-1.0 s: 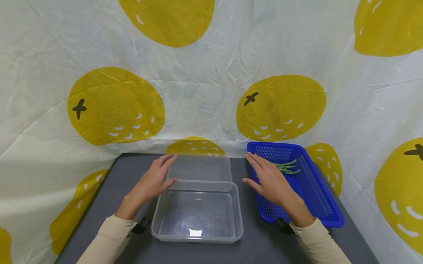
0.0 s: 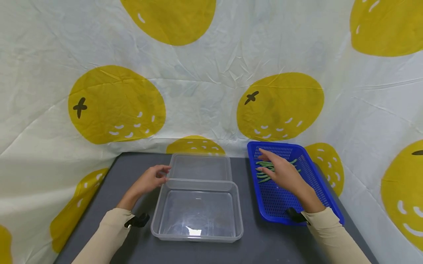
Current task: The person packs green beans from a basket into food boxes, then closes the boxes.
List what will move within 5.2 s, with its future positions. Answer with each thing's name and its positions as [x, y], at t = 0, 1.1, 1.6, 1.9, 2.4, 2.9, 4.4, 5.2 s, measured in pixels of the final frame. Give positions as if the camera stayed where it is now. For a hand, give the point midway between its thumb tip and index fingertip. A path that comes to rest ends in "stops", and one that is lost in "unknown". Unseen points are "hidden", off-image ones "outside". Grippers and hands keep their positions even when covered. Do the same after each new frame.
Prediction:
right hand: [264, 160] [275, 165] [279, 168] [280, 167] [283, 167] [285, 169] [284, 173] [285, 175]

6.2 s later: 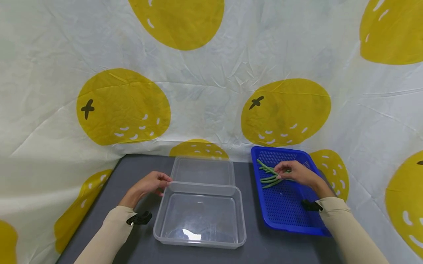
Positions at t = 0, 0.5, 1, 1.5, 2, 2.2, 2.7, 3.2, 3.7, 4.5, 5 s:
green bean: [268, 169] [262, 170] [251, 173] [243, 177] [234, 183] [231, 185] [219, 193] [212, 204] [210, 229] stops
right hand: [281, 176] [273, 177] [264, 179] [256, 182] [248, 188] [245, 190] [236, 198] [231, 206] [236, 201] [259, 183] [269, 175]

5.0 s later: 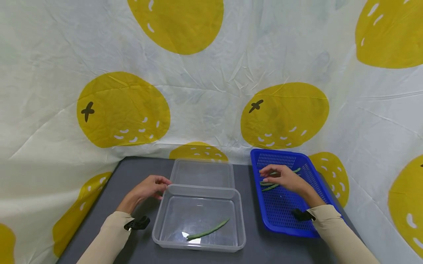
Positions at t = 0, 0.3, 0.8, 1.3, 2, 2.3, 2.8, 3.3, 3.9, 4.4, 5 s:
right hand: [268, 178] [273, 177] [278, 177] [281, 178] [283, 181] [284, 181] [286, 185] [285, 188] [288, 190] [287, 188] [289, 183]

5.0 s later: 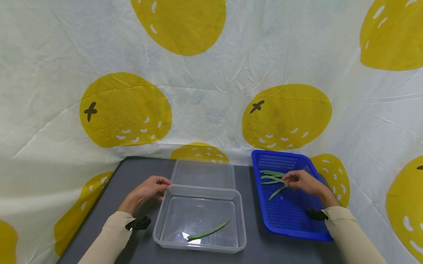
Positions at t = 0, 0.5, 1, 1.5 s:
green bean: [274, 178] [272, 172] [266, 170] [256, 170]
right hand: [290, 183] [288, 178] [280, 175] [271, 175]

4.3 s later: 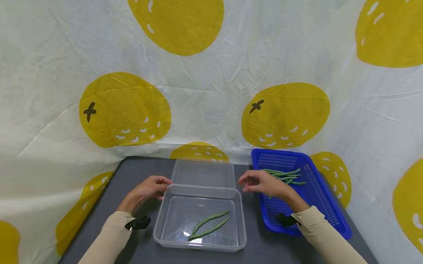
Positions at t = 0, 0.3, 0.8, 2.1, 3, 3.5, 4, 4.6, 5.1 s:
green bean: [277, 191] [277, 191] [277, 191] [277, 191] [277, 191] [278, 194] [274, 197] [275, 206] [273, 192]
right hand: [246, 188] [254, 185] [263, 180] [282, 181] [289, 185] [289, 188] [286, 188] [290, 195] [292, 190]

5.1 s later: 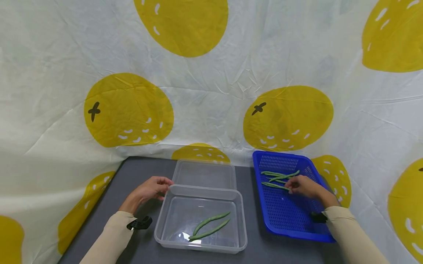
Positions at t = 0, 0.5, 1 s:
green bean: [277, 186] [275, 175] [268, 172]
right hand: [292, 192] [291, 183] [284, 180]

